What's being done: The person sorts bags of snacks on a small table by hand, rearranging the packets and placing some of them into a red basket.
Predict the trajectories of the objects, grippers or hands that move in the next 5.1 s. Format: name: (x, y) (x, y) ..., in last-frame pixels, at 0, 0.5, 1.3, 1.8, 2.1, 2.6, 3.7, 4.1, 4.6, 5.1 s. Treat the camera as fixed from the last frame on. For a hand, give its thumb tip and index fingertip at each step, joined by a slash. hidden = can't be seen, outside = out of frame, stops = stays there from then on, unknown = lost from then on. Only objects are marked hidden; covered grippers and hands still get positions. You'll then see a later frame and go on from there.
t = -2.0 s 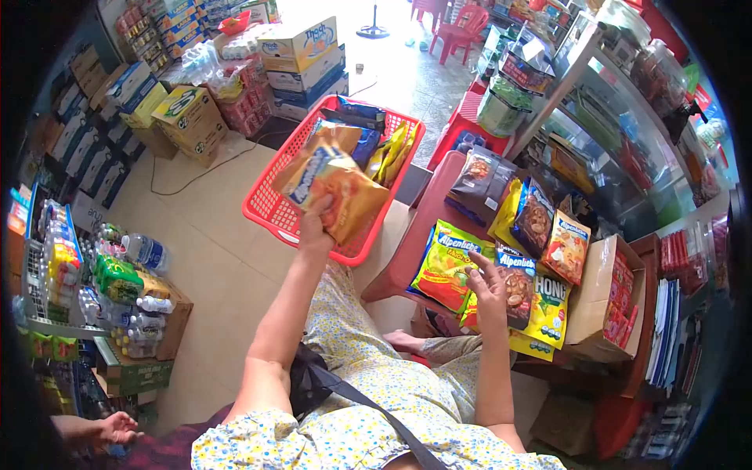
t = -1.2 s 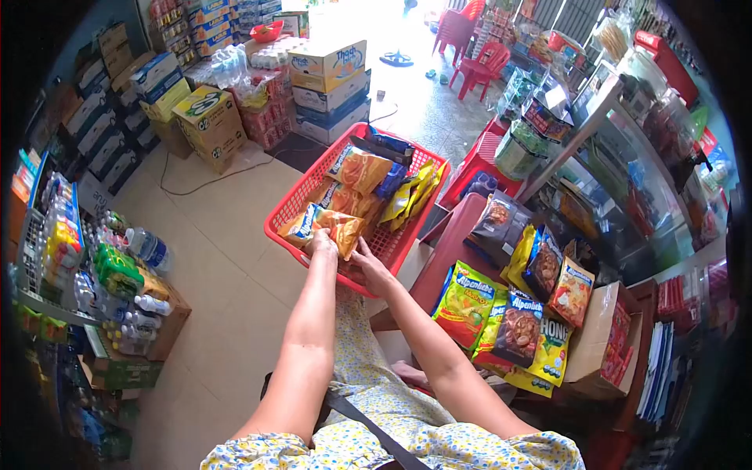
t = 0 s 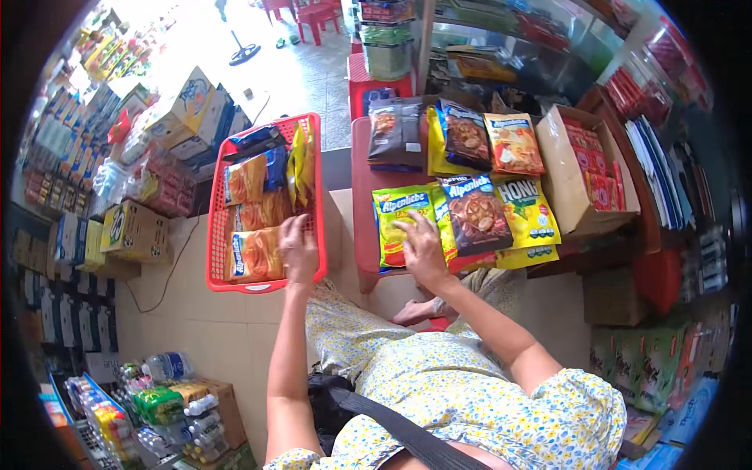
green Alpenliebe bag stacked with a blue bag: (403, 223) (412, 214) (404, 226) (397, 229) (326, 212) (237, 218) (246, 210) (239, 216) stops
bunch of brown and green Alpenliebe bags: (476, 215) (476, 215) (476, 215) (476, 215) (476, 215) (476, 215) (476, 215) (471, 215) (451, 218) (432, 218)
left hand: (308, 232)/(304, 218) (410, 250)/(400, 226) (409, 237)/(407, 225) (400, 241)/(395, 226) (328, 225)/(329, 212) (236, 212)/(238, 206) (265, 203)/(239, 205) (442, 235)/(433, 224) (443, 229)/(443, 224) (436, 227)/(439, 218)
right hand: (406, 242)/(396, 225) (422, 256)/(423, 227) (422, 261)/(418, 231) (417, 256)/(419, 229) (423, 241)/(424, 224) (419, 252)/(416, 235) (449, 241)/(441, 225) (485, 214)/(500, 193) (463, 237)/(472, 208) (459, 215)/(457, 198)

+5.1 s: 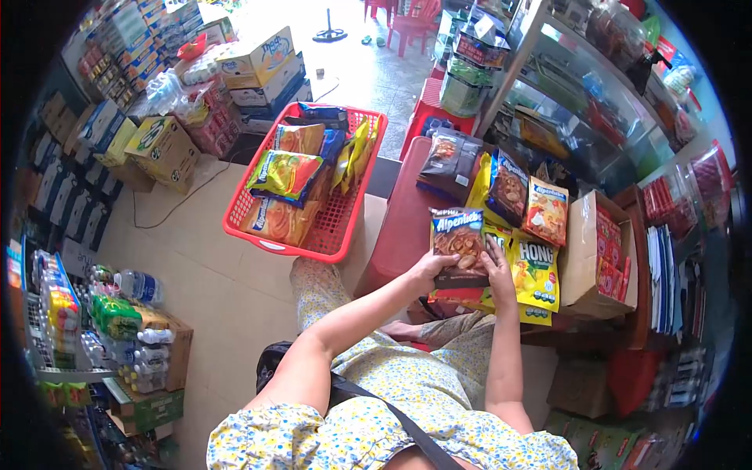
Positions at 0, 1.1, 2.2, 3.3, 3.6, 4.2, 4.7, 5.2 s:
bunch of brown and green Alpenliebe bags: (458, 247) (304, 188) (334, 221) (326, 221) stops
orange and cream Alpenliebe bag: hidden (452, 264) (455, 266) (259, 213) (264, 216) stops
yellow HONG candy bags: (498, 247) (498, 247) (498, 247) (498, 247) (498, 247) (498, 247) (498, 247) (484, 262)
left hand: (460, 255)/(464, 249) (304, 197)/(294, 184) (322, 225)/(320, 196) (265, 212)/(261, 208) (259, 213)/(242, 213) (282, 222)/(266, 208) (402, 246)/(410, 235) (454, 279)/(453, 269)
right hand: (483, 253)/(485, 238) (456, 285)/(478, 252) (460, 278)/(490, 243) (329, 258)/(323, 247) (348, 234)/(334, 214) (616, 400)/(594, 416) (496, 269)/(500, 253) (469, 313)/(480, 290)

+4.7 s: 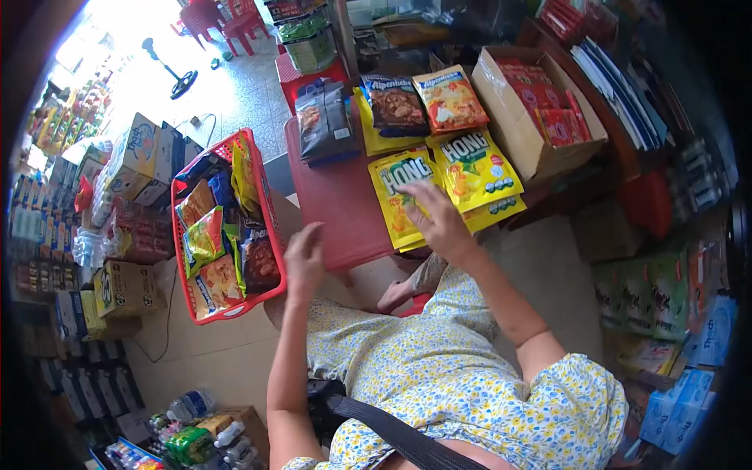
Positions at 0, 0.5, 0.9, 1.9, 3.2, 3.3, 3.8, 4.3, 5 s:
bunch of brown and green Alpenliebe bags: (259, 260) (259, 260) (259, 260) (259, 260) (259, 260) (259, 260) (259, 260) (241, 244) (238, 243)
yellow HONG candy bags: (405, 194) (410, 196) (409, 197) (357, 245) (255, 249) (252, 250) (254, 253) (254, 251) (265, 245)
left hand: (319, 241)/(319, 226) (395, 229)/(391, 218) (402, 221)/(404, 219) (344, 252)/(354, 245) (258, 254)/(229, 232) (255, 259)/(229, 236) (255, 252)/(246, 227) (250, 255)/(225, 242) (246, 257)/(226, 240)
right hand: (407, 209)/(404, 188) (431, 251)/(425, 223) (434, 229)/(419, 207) (393, 256)/(392, 229) (242, 235)/(252, 218) (238, 228)/(252, 212) (239, 240)/(233, 207) (245, 257)/(239, 238) (254, 251)/(246, 224)

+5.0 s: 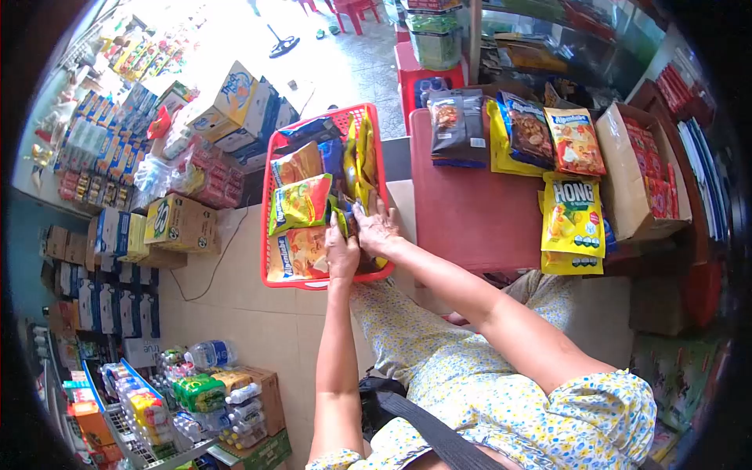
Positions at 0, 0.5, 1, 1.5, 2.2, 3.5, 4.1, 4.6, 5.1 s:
bunch of brown and green Alpenliebe bags: (345, 219) (349, 236) stops
yellow HONG candy bags: (573, 217) (573, 217) (570, 219) (566, 240) (525, 255) (279, 195) (355, 137) (351, 150) (347, 141)
left hand: (349, 235)/(333, 212) (367, 253)/(347, 223) (463, 245)/(474, 214) (551, 264)/(547, 248) (509, 270)/(514, 260) (268, 214)/(257, 202) (346, 135)/(325, 124) (368, 128)/(345, 126) (376, 162)/(347, 134)
right hand: (360, 231)/(358, 201) (494, 188)/(492, 171) (588, 224)/(605, 213) (589, 249)/(601, 241) (546, 283)/(536, 259) (342, 177)/(335, 174) (341, 175)/(338, 166) (338, 199)/(340, 182) (480, 199)/(477, 190)

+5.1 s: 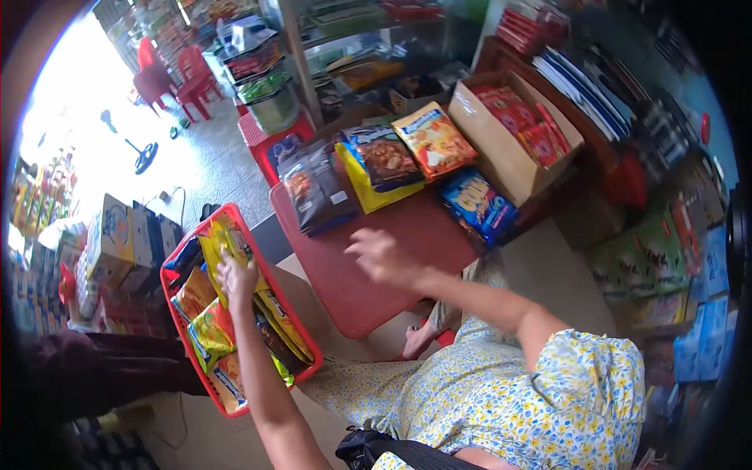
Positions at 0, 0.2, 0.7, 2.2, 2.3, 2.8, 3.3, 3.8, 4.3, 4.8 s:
blue Golia candy bag: (478, 207) (471, 202) (444, 237) (214, 355) (208, 347) (209, 342) (204, 351) stops
dark brown Alpenliebe candy bags: hidden hidden (477, 206) (425, 256) (423, 254) (423, 255) (325, 315) (185, 300) (189, 305) (191, 297)
left hand: (255, 264)/(218, 249) (293, 267)/(281, 250) (458, 261)/(444, 246) (213, 366)/(212, 358) (206, 353)/(205, 347) (220, 341)/(225, 339) (337, 340)/(329, 321) (190, 290)/(189, 288) (193, 289)/(188, 293) (290, 258)/(271, 245)
right hand: (361, 258)/(355, 251) (479, 194)/(482, 185) (473, 224)/(480, 211) (436, 258)/(442, 232) (436, 257)/(443, 233) (437, 254)/(438, 237) (352, 299)/(341, 292) (384, 303)/(373, 298) (395, 297)/(384, 298) (347, 215)/(357, 190)

